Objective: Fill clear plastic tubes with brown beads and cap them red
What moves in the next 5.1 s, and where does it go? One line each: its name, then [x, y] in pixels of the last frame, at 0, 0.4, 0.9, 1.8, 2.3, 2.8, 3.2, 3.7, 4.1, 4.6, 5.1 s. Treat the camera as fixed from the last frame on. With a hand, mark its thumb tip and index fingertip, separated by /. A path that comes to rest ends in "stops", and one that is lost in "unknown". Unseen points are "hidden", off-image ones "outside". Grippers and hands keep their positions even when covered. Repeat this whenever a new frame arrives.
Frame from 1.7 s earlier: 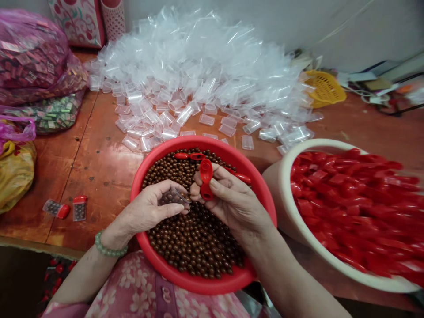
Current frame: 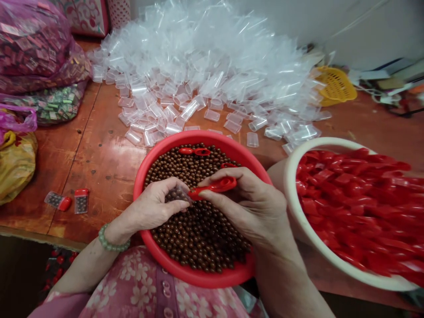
clear plastic tube: [179, 194] [180, 191] [173, 191] [176, 186] [177, 189] [175, 190] [173, 191] [178, 193] [178, 194] [177, 193] [175, 192]
red flip cap: [213, 187] [233, 180] [207, 187] [196, 182] [196, 179] [183, 185] [179, 185] stops
right hand: [201, 191]/[209, 182] [218, 182]/[231, 173] [203, 190]/[202, 167] [191, 188]/[190, 177] [198, 185]/[195, 165] [185, 192]/[180, 179] [183, 192]/[177, 184] [184, 190]/[178, 184] [184, 190]/[178, 186] [184, 191]/[179, 184] [167, 208]/[175, 174]

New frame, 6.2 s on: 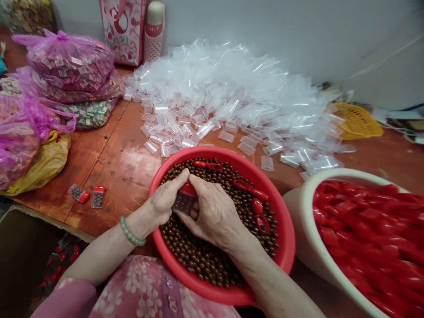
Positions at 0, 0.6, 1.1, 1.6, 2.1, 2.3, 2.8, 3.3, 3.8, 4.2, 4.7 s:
clear plastic tube: [184, 203] [196, 209] [28, 269] hidden hidden hidden hidden hidden hidden hidden hidden
red flip cap: [188, 189] [197, 196] [32, 258] hidden hidden hidden hidden hidden hidden hidden hidden
clear plastic tube: hidden hidden hidden hidden hidden hidden hidden [145, 158] [179, 178] [177, 180] [189, 189]
clear plastic tube: hidden hidden hidden hidden hidden hidden hidden hidden [188, 177] [202, 182] [201, 187]
small bunch of empty clear tubes: hidden hidden hidden hidden [158, 133] [158, 141] [145, 165] [147, 160] stops
left hand: [189, 171]/[201, 187] [192, 183]/[193, 197] [35, 246]/[55, 243] unknown
right hand: [181, 205]/[187, 177] [187, 208]/[192, 185] [190, 207]/[189, 192] [192, 199]/[189, 192] [194, 194]/[189, 189] [196, 194]/[191, 189] [193, 197]/[188, 193] [182, 173]/[176, 160] [196, 183]/[185, 166] [201, 192]/[197, 171] [198, 197]/[194, 176]

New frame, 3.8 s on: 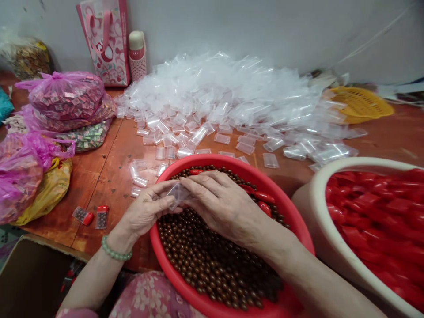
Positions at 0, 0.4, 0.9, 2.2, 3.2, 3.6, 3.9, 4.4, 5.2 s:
clear plastic tube: [174, 194] [174, 196] [184, 205] hidden [200, 202] [196, 200] [194, 203] [191, 206] [187, 195]
clear plastic tube: [182, 193] [196, 196] [195, 201] hidden [212, 214] [209, 212] [214, 203] [206, 212] [209, 213]
left hand: [178, 197]/[180, 183] [181, 202]/[178, 189] [196, 218]/[194, 190] [180, 205]/[183, 209] [204, 219]/[210, 201] [201, 218]/[207, 198] [199, 214]/[209, 200] [202, 216]/[211, 212] [200, 199]/[198, 194]
right hand: [191, 197]/[177, 182] [198, 206]/[189, 186] [195, 212]/[188, 190] [208, 218]/[204, 212] [211, 219]/[202, 209] [213, 220]/[202, 205] [222, 208]/[204, 194] [212, 212]/[195, 206] [218, 228]/[214, 225]

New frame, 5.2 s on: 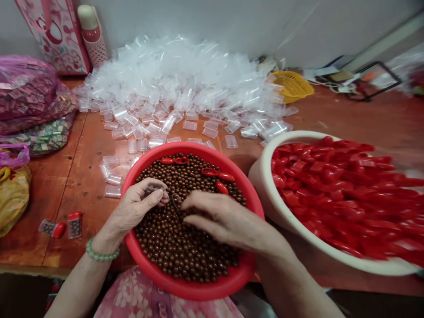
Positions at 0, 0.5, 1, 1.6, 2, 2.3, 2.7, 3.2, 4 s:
clear plastic tube: [154, 191] [153, 190] [156, 200] [160, 202] stops
red flip cap: [218, 174] [208, 169] [186, 189] [180, 206] [187, 192] [160, 198] [161, 198] [165, 196] [157, 194]
left hand: [165, 192]/[165, 188] [167, 193]/[164, 186] [181, 205]/[167, 196] [184, 208]/[169, 203] [182, 210]/[174, 204] [182, 213]/[177, 207] [185, 216]/[176, 216] [188, 213]/[177, 215] [175, 209]/[172, 218]
right hand: [186, 217]/[182, 215] [204, 174]/[201, 165] [193, 187]/[193, 174] [184, 212]/[168, 206] [183, 196]/[189, 186] [164, 200]/[168, 192] [166, 201]/[168, 195] [168, 200]/[170, 194] [160, 213]/[158, 193]

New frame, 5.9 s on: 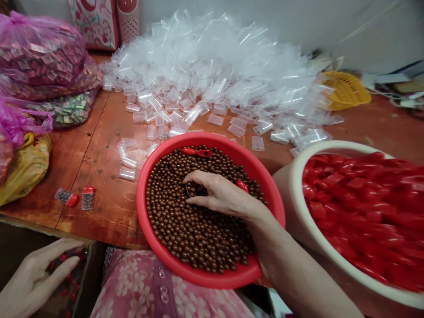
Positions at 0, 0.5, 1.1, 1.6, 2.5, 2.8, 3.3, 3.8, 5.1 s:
clear plastic tube: [193, 190] [190, 182] [193, 180] [184, 188] [180, 183] [182, 185] [183, 186] [184, 185] [186, 184]
right hand: [189, 198]/[182, 183] [187, 188]/[183, 172] [188, 189]/[184, 174] [189, 200]/[180, 181] [188, 192]/[191, 185] [187, 195]/[196, 193] [187, 198]/[203, 192] [185, 197]/[193, 184] [246, 188]/[245, 187]

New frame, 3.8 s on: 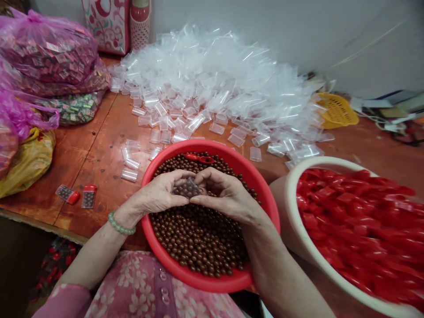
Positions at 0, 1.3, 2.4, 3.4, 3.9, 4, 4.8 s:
clear plastic tube: [187, 188] [191, 187] [183, 182] [173, 178] [180, 182] stops
red flip cap: hidden [245, 192] [208, 179] [186, 182] [206, 171] [195, 171] [189, 174]
left hand: [192, 204]/[202, 180] [201, 197]/[203, 183] [203, 201]/[196, 181] [198, 184]/[183, 177] [199, 194]/[192, 186] [202, 196]/[194, 189] [201, 194]/[195, 188]
right hand: [189, 199]/[197, 187] [245, 195]/[245, 194] [205, 181]/[218, 164] [190, 187]/[190, 180] [204, 174]/[207, 167] [196, 174]/[195, 166] [193, 178]/[185, 171]

